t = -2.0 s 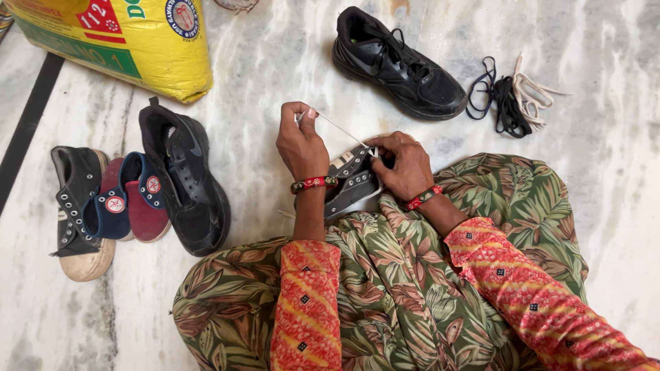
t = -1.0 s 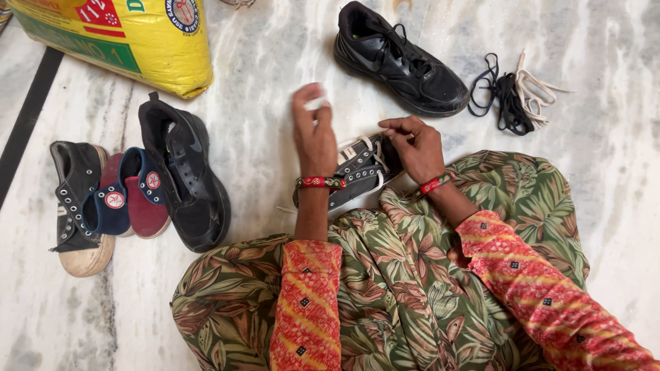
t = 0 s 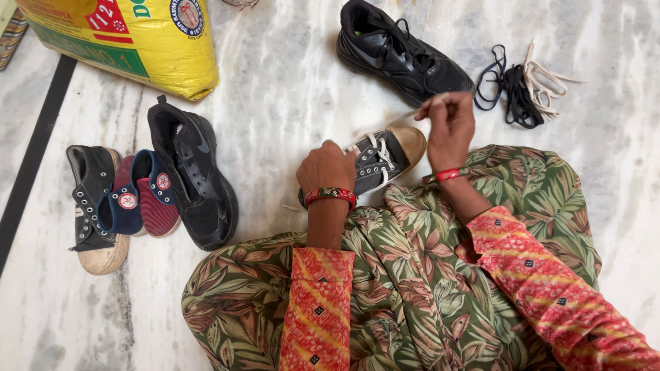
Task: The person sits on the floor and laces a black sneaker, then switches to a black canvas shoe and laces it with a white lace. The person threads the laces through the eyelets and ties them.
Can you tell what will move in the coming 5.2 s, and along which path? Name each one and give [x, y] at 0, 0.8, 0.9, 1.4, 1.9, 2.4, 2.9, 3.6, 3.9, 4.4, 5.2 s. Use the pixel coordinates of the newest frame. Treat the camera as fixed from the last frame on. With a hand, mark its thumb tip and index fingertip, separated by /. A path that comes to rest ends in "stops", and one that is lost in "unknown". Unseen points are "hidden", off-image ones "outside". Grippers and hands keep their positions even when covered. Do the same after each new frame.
black canvas shoe with white stripes: [363, 165] [360, 149] [360, 149] [361, 147] [360, 148] [358, 143] [360, 143] [361, 142] [361, 143] [362, 142] [360, 136]
white shoelace: [384, 150] [381, 145] [380, 145] [379, 145] [379, 145] [374, 144] [373, 148] [370, 148] [370, 150] [372, 150] [363, 150]
left hand: [357, 154]/[334, 161] [359, 156]/[364, 149] [359, 156]/[365, 149] [357, 153]/[365, 151] [356, 154]/[341, 137] [366, 162]/[354, 155] [352, 140]/[347, 146] [369, 155]/[360, 154] [355, 152]/[357, 151] [365, 153]/[363, 155] [315, 140]/[284, 129]
right hand: [438, 95]/[439, 98] [385, 151]/[381, 145] [383, 150]/[380, 143] [380, 153]/[375, 147] [379, 154]/[371, 148] [378, 150]/[370, 139] [376, 158]/[371, 142] [377, 155]/[373, 140] [376, 155]/[374, 141] [376, 152]/[376, 142] [390, 147]/[389, 123]

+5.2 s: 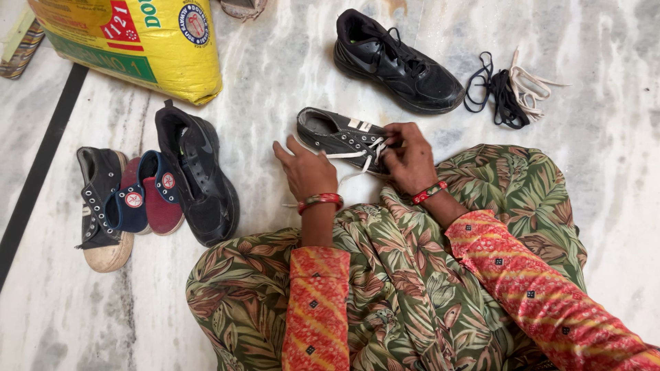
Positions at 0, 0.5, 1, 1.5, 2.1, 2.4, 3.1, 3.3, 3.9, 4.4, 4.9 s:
black canvas shoe with white stripes: [361, 142] [362, 142] [361, 144] [360, 145] [360, 145] [363, 145] [362, 145] [362, 146] [357, 149] [360, 161] [365, 163]
white shoelace: [363, 156] [367, 158] [367, 156] [365, 150] [372, 153] [371, 160] [380, 158] [380, 157] [372, 161] stops
left hand: [317, 146]/[288, 135] [374, 185]/[358, 175] [364, 137]/[372, 120] [323, 140]/[327, 125] [357, 158]/[367, 156] [354, 169]/[356, 174] [368, 142]/[371, 130] [370, 145]/[370, 130] [356, 143]/[370, 136] [361, 142]/[365, 138] [367, 137]/[370, 141]
right hand: [390, 153]/[388, 130] [400, 144]/[396, 133] [383, 165]/[364, 151] [407, 127]/[406, 124] [396, 136]/[404, 140] [379, 147]/[389, 144] [391, 140]/[390, 136] [388, 138]/[387, 136] [382, 147]/[382, 142] [384, 150]/[387, 145] [381, 147]/[389, 135]

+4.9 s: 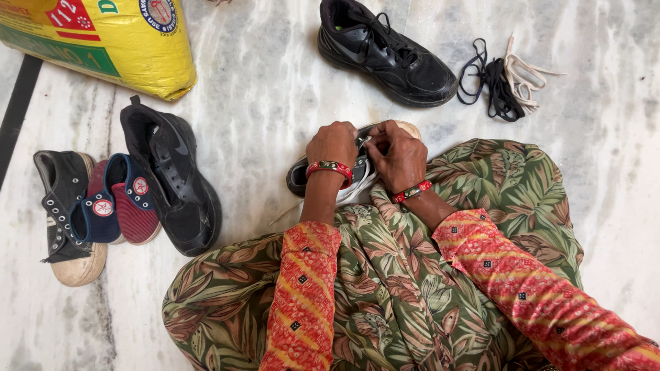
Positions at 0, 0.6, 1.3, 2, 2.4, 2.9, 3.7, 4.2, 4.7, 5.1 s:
white shoelace: [363, 163] [359, 141] [363, 153] [362, 150] [365, 147] [369, 147] [369, 146] [365, 143] [353, 144] [354, 145]
left hand: [353, 134]/[357, 137] [307, 91]/[306, 87] [330, 128]/[334, 130] [317, 112]/[315, 85] [361, 139]/[373, 106] [360, 139]/[360, 84] [349, 177]/[336, 174] [329, 168]/[336, 146] [338, 163]/[342, 156] [337, 163]/[344, 156]
right hand: [368, 144]/[376, 131] [377, 149]/[368, 137] [387, 147]/[366, 139] [385, 132]/[375, 124] [370, 137]/[365, 134] [371, 134]/[367, 127] [414, 112]/[412, 101] [396, 119]/[402, 112] [364, 154]/[354, 145] [365, 157]/[358, 152]

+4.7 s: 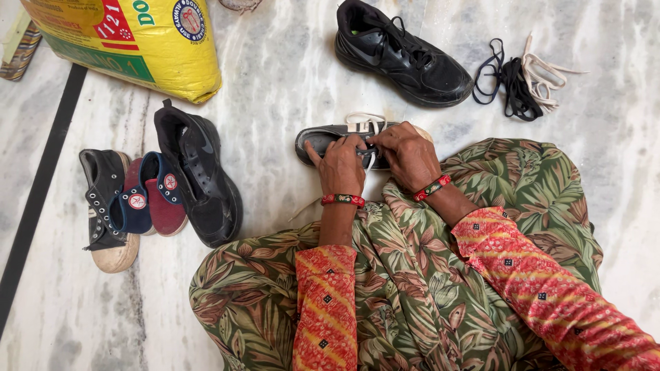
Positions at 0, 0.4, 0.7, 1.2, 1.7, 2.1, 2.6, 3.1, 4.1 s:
white shoelace: [371, 138] [373, 138] [373, 139] [368, 138] [369, 138] [369, 140] [392, 140] [394, 139] [374, 152]
left hand: [356, 156]/[360, 149] [355, 157]/[362, 150] [357, 156]/[363, 149] [353, 156]/[354, 140] [355, 154]/[355, 141] [356, 152]/[352, 140] [357, 153]/[355, 143] [358, 155]/[359, 145] [355, 140]/[357, 131]
right hand: [382, 148]/[373, 139] [383, 151]/[376, 145] [386, 153]/[375, 146] [374, 155]/[371, 140] [372, 162]/[369, 153] [377, 150]/[377, 146] [507, 74]/[510, 77] [525, 54]/[524, 59] [383, 144]/[380, 137]

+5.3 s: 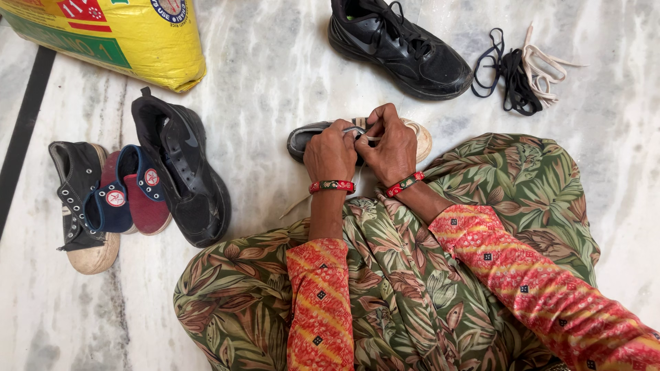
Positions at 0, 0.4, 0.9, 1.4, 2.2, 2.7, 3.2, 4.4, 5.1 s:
white shoelace: [363, 137] [361, 137] [367, 148] [371, 151] [371, 151] [372, 149] [373, 130] [366, 141] [362, 139]
left hand: [354, 131]/[348, 129] [348, 135]/[351, 129] [348, 141]/[352, 130] [338, 127]/[351, 129] [358, 138]/[350, 126] [353, 136]/[351, 125] [344, 130]/[354, 127] [336, 130]/[344, 119] [338, 150]/[339, 142]
right hand: [362, 138]/[374, 122] [363, 136]/[368, 122] [362, 129]/[366, 133] [359, 132]/[367, 133] [361, 121]/[366, 125] [364, 122]/[364, 124] [442, 13]/[446, 10] [377, 108]/[370, 99] [365, 125]/[362, 118]

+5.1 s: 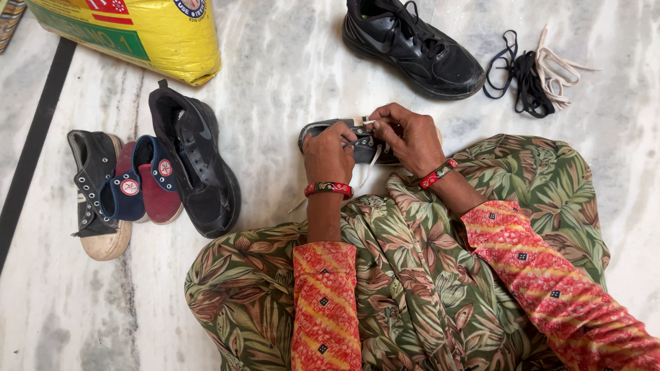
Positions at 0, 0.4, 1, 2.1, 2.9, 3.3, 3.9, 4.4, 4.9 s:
white shoelace: [374, 137] [371, 143] [371, 145] [368, 147] [360, 138] [359, 138] [366, 130] [374, 136] [374, 139]
left hand: [350, 147]/[351, 139] [350, 148]/[351, 141] [353, 148]/[351, 142] [351, 146]/[348, 148] [288, 114]/[291, 122] [334, 137]/[319, 144] [335, 118]/[344, 124] [315, 131]/[308, 134] [383, 143]/[381, 152]
right hand: [379, 123]/[375, 116] [370, 137]/[365, 130] [369, 138]/[369, 133] [371, 144]/[359, 137] [373, 151]/[372, 118] [371, 152]/[375, 122] [373, 146]/[381, 118] [417, 110]/[413, 101] [392, 133]/[387, 128]

